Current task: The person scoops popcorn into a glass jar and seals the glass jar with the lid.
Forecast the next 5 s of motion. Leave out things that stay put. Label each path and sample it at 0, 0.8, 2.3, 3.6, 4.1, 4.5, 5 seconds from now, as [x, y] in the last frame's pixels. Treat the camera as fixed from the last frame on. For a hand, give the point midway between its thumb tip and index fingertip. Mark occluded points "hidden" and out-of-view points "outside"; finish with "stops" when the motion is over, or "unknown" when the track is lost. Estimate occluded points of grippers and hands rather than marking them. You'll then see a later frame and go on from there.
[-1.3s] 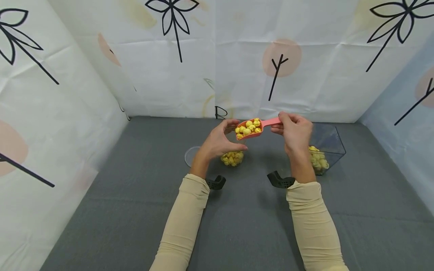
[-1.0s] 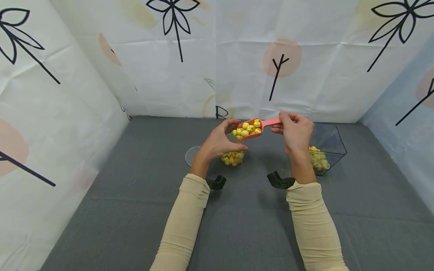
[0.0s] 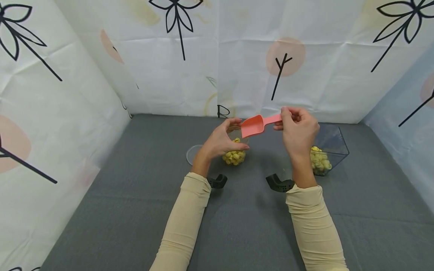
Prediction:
pink plastic scoop: [258, 124] [272, 118] [338, 117] [336, 137] [334, 140] [335, 139] [327, 143]
left hand: [245, 134] [246, 129] [298, 120] [324, 131] stops
right hand: [283, 106] [301, 104] [382, 106] [358, 116] [351, 119] [350, 119] [333, 130]

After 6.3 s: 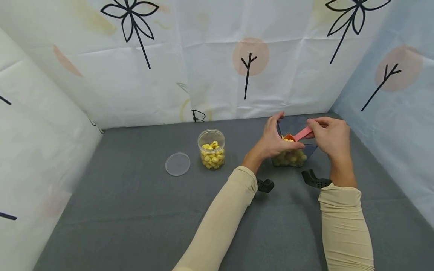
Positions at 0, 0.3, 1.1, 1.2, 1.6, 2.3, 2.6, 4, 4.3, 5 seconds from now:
pink plastic scoop: [296, 137] [300, 135] [303, 133] [303, 134] [302, 136] [302, 133] [305, 132] [311, 126] [311, 125] [308, 122]
right hand: [309, 120] [319, 118] [329, 119] [328, 119] [322, 121] [324, 121] [328, 121] [339, 116] [339, 115] [336, 112]

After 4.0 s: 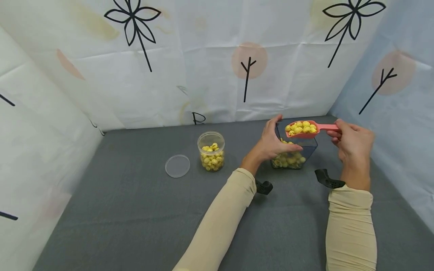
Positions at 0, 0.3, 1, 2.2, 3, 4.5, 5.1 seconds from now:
pink plastic scoop: [309, 128] [310, 127] [306, 125] [283, 112] [251, 114] [234, 126] [230, 130]
left hand: [291, 129] [291, 129] [286, 127] [258, 110] [223, 115] [215, 134] [218, 139]
right hand: [337, 118] [337, 118] [334, 115] [311, 99] [275, 99] [255, 111] [250, 114]

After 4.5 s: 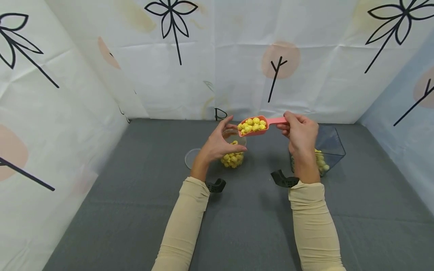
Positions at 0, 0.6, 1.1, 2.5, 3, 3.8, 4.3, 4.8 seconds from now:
pink plastic scoop: [260, 125] [253, 130] [252, 130] [248, 129] [262, 122] [321, 119] [330, 128] [321, 138]
right hand: [284, 112] [278, 114] [278, 113] [272, 112] [293, 107] [356, 107] [362, 115] [346, 124]

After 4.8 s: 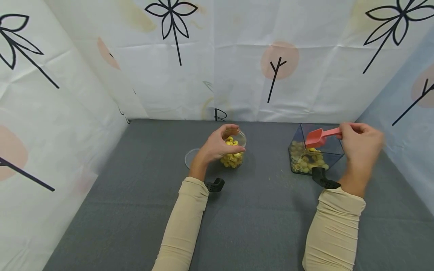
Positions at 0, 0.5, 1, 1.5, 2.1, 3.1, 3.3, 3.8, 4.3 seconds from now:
pink plastic scoop: [320, 137] [315, 144] [315, 146] [323, 153] stops
left hand: [240, 139] [240, 139] [240, 139] [240, 138] [221, 120] [198, 135] [198, 141] [198, 153] [199, 156]
right hand: [345, 124] [335, 129] [337, 129] [327, 119] [287, 117] [235, 137] [231, 140] [229, 145] [229, 145]

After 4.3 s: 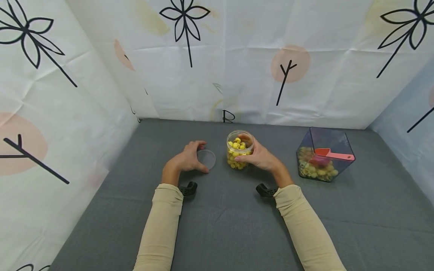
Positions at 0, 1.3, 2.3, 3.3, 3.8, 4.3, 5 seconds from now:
round translucent jar lid: [204, 160] [214, 142] [214, 139] [228, 131] [241, 135] [244, 138] [244, 139]
left hand: [207, 156] [214, 138] [213, 132] [231, 129] [246, 133] [250, 137] [248, 137]

